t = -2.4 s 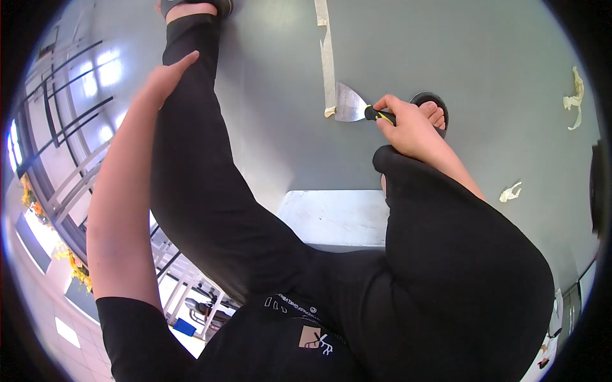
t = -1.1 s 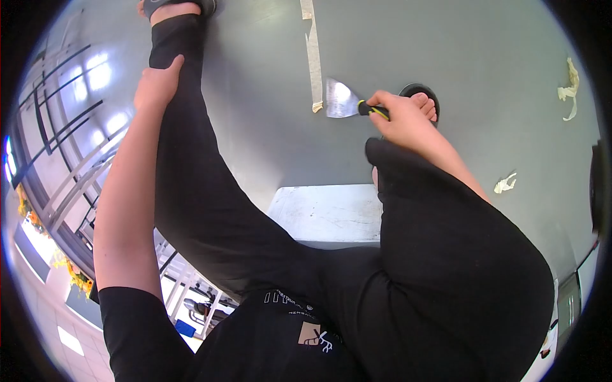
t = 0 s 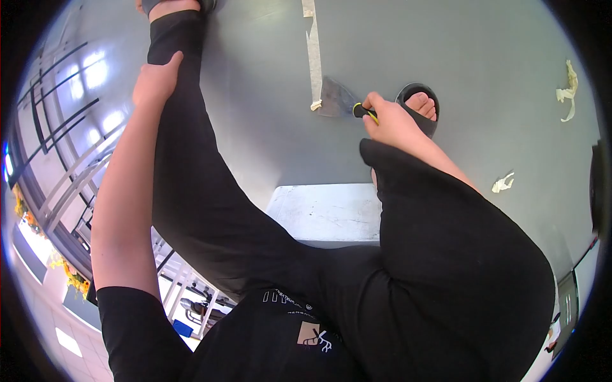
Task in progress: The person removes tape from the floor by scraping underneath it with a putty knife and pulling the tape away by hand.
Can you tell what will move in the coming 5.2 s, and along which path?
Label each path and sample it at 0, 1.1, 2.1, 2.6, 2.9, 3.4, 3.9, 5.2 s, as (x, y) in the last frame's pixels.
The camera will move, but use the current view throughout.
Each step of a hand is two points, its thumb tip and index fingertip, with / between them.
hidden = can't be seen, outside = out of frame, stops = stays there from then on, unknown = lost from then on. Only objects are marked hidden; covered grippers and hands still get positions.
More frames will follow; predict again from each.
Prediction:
putty knife with black and yellow handle: (349, 106) (363, 113) (368, 115) (352, 118) (360, 118) (370, 108) (374, 117) (368, 123)
right hand: (367, 120)/(369, 110) (382, 123)/(387, 113) (374, 125)/(390, 128) (363, 127)/(378, 130) (381, 129)/(387, 123) (393, 112)/(401, 106) (391, 124)/(401, 114) (390, 127)/(398, 116)

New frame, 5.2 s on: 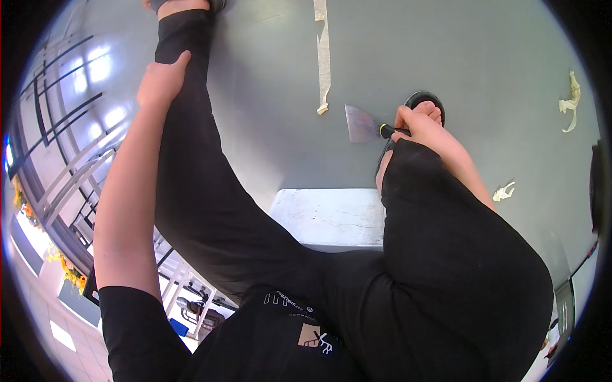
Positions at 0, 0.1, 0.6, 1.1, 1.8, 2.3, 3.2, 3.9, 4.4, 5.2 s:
putty knife with black and yellow handle: (374, 129) (357, 126) (350, 127) (348, 127) (364, 130) (339, 134) (326, 159) (315, 120) (318, 140) (316, 115)
right hand: (396, 134)/(404, 123) (373, 135)/(382, 123) (361, 136)/(370, 125) (361, 139)/(372, 139) (375, 141)/(385, 140) (352, 151)/(351, 146) (407, 96)/(399, 94) (421, 89)/(413, 92) stops

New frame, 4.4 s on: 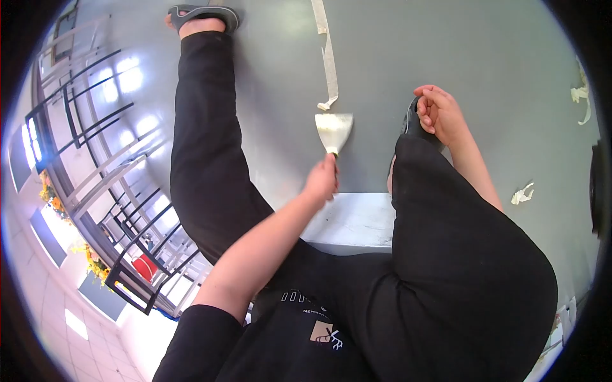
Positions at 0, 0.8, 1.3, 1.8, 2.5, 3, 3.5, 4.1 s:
putty knife with black and yellow handle: (333, 146) (330, 122) (331, 138) (316, 120) (328, 117) (333, 141) (332, 129) (330, 120)
left hand: (332, 153)/(335, 171) (327, 132)/(336, 152) (329, 142)/(338, 164) (315, 125)/(315, 145) (325, 122)/(332, 143) (331, 147)/(343, 165) (330, 134)/(340, 155) (328, 125)/(337, 147)

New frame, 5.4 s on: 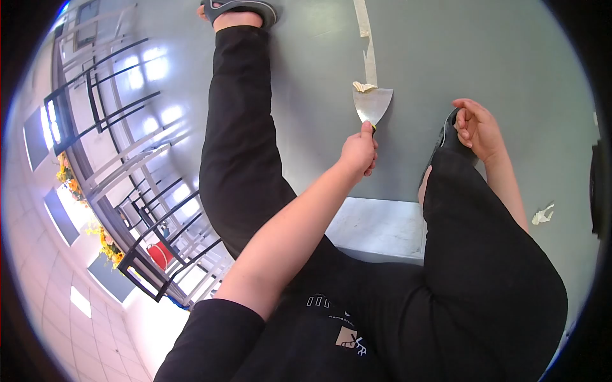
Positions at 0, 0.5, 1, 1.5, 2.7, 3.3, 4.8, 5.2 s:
putty knife with black and yellow handle: (370, 118) (366, 134) (367, 141) (369, 147) (375, 120) (369, 146) (376, 128) (378, 151)
left hand: (368, 124)/(374, 150) (364, 138)/(369, 164) (364, 141)/(368, 167) (367, 144)/(370, 171) (371, 125)/(377, 152) (365, 142)/(369, 169) (374, 132)/(378, 160) (375, 149)/(379, 175)

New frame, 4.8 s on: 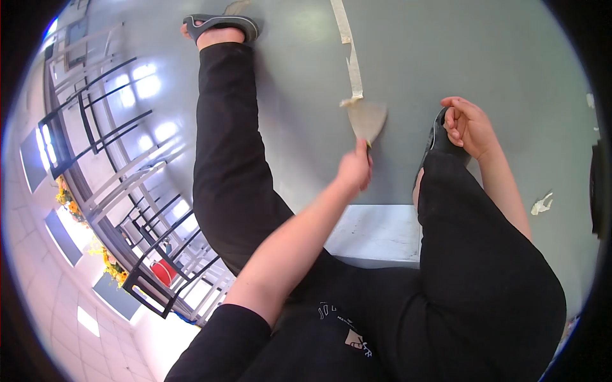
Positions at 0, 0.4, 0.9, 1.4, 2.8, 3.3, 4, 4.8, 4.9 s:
putty knife with black and yellow handle: (365, 135) (369, 157) (401, 174) (149, 128) (377, 138) (374, 120) (375, 119) (377, 139) (378, 114)
left hand: (363, 138)/(370, 166) (366, 155)/(372, 181) (398, 171)/(405, 191) (156, 204)/(191, 182) (296, 117)/(306, 116) (330, 99)/(325, 98) (328, 105)/(327, 103) stops
right hand: (457, 99)/(445, 103) (457, 99)/(445, 103) (457, 102)/(446, 105) (540, 154)/(525, 141) (378, 177)/(384, 137) (372, 159)/(378, 118) (375, 160)/(381, 122) (377, 166)/(385, 124) (380, 151)/(384, 108)

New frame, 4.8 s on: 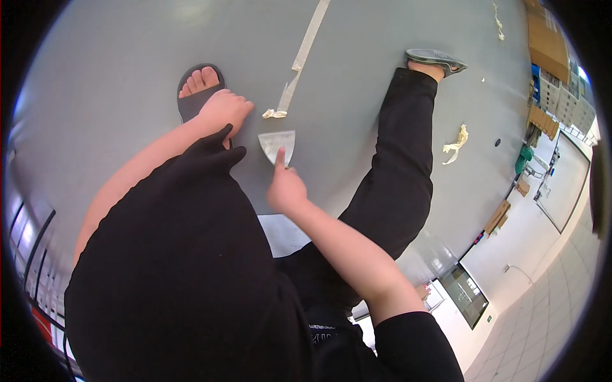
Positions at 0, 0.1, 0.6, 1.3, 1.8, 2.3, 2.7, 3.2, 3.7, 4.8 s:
putty knife with black and yellow handle: (280, 159) (288, 137) (281, 138) (277, 166) (282, 151) (271, 168) (275, 154) (275, 164) (272, 162) (279, 145)
right hand: (278, 183)/(289, 146) (284, 170)/(294, 132) (279, 166)/(293, 126) (276, 169)/(268, 180) (282, 156)/(275, 171) (272, 168)/(268, 188) (275, 156)/(268, 176) (277, 162)/(271, 183) (274, 160)/(268, 182) (280, 147)/(268, 169)

